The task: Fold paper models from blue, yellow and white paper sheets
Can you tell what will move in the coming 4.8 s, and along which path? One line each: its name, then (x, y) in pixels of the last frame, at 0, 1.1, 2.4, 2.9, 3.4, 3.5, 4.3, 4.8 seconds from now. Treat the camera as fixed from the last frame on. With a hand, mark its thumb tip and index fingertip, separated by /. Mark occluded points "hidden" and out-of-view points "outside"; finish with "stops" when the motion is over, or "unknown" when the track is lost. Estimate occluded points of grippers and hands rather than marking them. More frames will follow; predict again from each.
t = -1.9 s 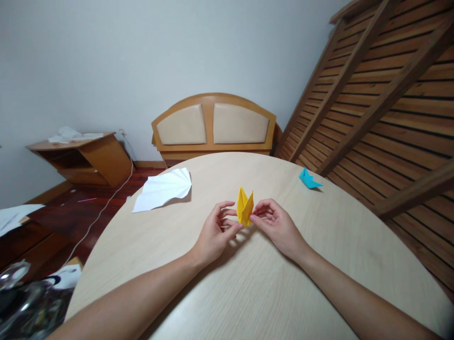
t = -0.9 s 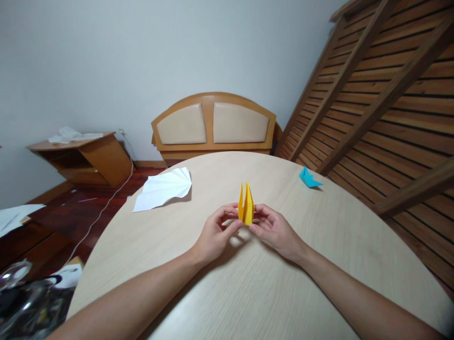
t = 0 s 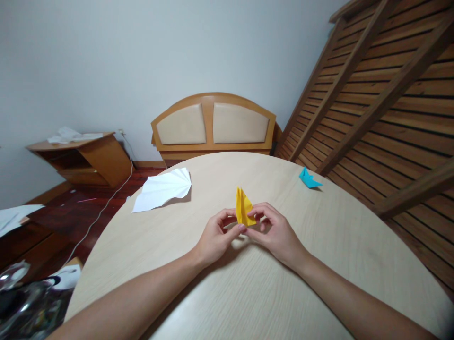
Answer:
yellow origami paper: (244, 208) (244, 218) (243, 234) stops
left hand: (246, 225)/(244, 219) (240, 222)/(236, 216) (234, 231)/(241, 234) (237, 237)/(241, 239) (237, 235)/(244, 232) (235, 234)/(242, 233) (239, 231)/(238, 233) (237, 229)/(238, 226)
right hand: (241, 227)/(247, 217) (249, 218)/(251, 210) (249, 232)/(241, 233) (252, 232)/(242, 236) (251, 229)/(245, 233) (252, 231)/(244, 234) (248, 229)/(246, 231) (246, 226)/(244, 220)

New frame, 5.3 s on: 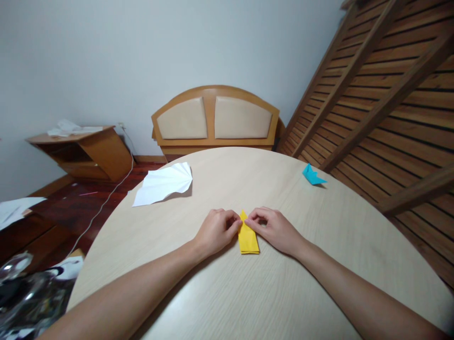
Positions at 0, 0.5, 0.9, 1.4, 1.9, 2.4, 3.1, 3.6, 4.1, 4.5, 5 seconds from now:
yellow origami paper: (247, 236) (250, 224) (245, 207) (243, 208) (248, 223) (250, 229) (249, 247) (257, 250) (260, 251) stops
left hand: (241, 221)/(240, 226) (250, 235)/(249, 226) (242, 218)/(242, 219) (239, 214)/(241, 216) (237, 221)/(244, 218) (251, 221)/(245, 217) (243, 215)/(239, 216) (244, 216)/(241, 219) (248, 219)/(241, 220) (247, 219)/(244, 222) (247, 221)/(243, 224)
right hand: (244, 220)/(247, 225) (254, 208)/(255, 213) (256, 212)/(253, 200) (252, 218)/(249, 214) (256, 221)/(251, 221) (251, 217)/(251, 206) (249, 219)/(245, 217) (252, 219)/(247, 220) (248, 216)/(245, 216) (248, 216)/(245, 220) (248, 217)/(244, 222)

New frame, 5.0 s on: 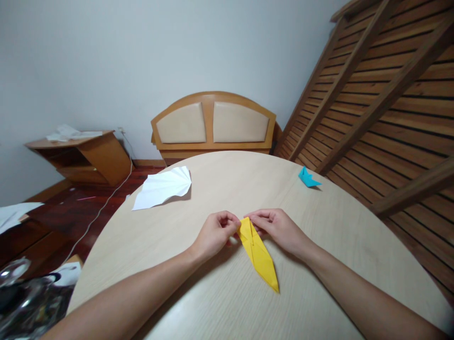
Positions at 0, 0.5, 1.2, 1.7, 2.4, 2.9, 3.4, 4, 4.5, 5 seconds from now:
yellow origami paper: (258, 251) (262, 255) (262, 257) (264, 254) (253, 230) (244, 228) (247, 215) (248, 210) (246, 208) (254, 202)
left hand: (244, 223)/(240, 226) (248, 226)/(243, 231) (247, 227)/(242, 230) (247, 223)/(243, 232) (255, 231)/(247, 227) (241, 222)/(241, 218) (239, 225)/(242, 224) (244, 233)/(239, 208) (244, 228)/(243, 210) (237, 229)/(245, 211)
right hand: (245, 219)/(241, 223) (247, 223)/(247, 225) (246, 221)/(247, 229) (246, 220)/(247, 225) (250, 209)/(253, 199) (255, 220)/(247, 213) (249, 222)/(250, 225) (248, 213)/(255, 215) (251, 212)/(243, 210) (249, 212)/(244, 207)

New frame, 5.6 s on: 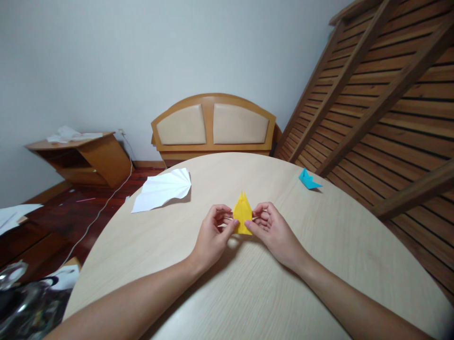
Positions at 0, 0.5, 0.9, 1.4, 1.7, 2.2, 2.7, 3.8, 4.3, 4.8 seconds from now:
left hand: (239, 220)/(231, 212) (239, 221)/(232, 216) (239, 223)/(235, 218) (240, 223)/(238, 224) (241, 221)/(237, 222) (242, 221)/(235, 220) (239, 222)/(239, 212) (239, 225)/(242, 225) (241, 222)/(242, 224) (239, 219)/(237, 224)
right hand: (243, 221)/(253, 215) (248, 218)/(249, 214) (248, 219)/(248, 218) (250, 221)/(247, 222) (250, 222)/(246, 221) (247, 224)/(242, 228) (249, 222)/(247, 212) (249, 224)/(247, 225) stops

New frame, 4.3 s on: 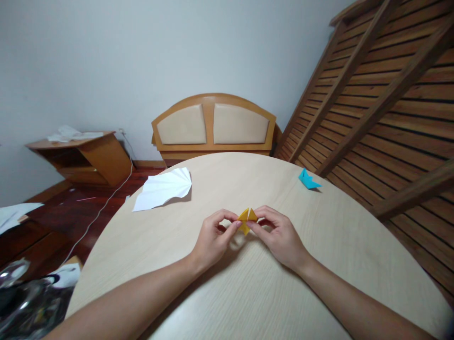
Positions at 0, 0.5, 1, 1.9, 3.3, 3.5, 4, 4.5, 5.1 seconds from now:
left hand: (241, 221)/(242, 223) (240, 218)/(237, 222) (236, 216)/(236, 214) (238, 224)/(242, 226) stops
right hand: (247, 220)/(246, 223) (246, 219)/(247, 226) (248, 215)/(247, 220) (247, 221)/(246, 222) (259, 210)/(254, 206) (258, 210)/(252, 208) (259, 212)/(258, 203) (264, 216)/(262, 214) (264, 215)/(261, 215)

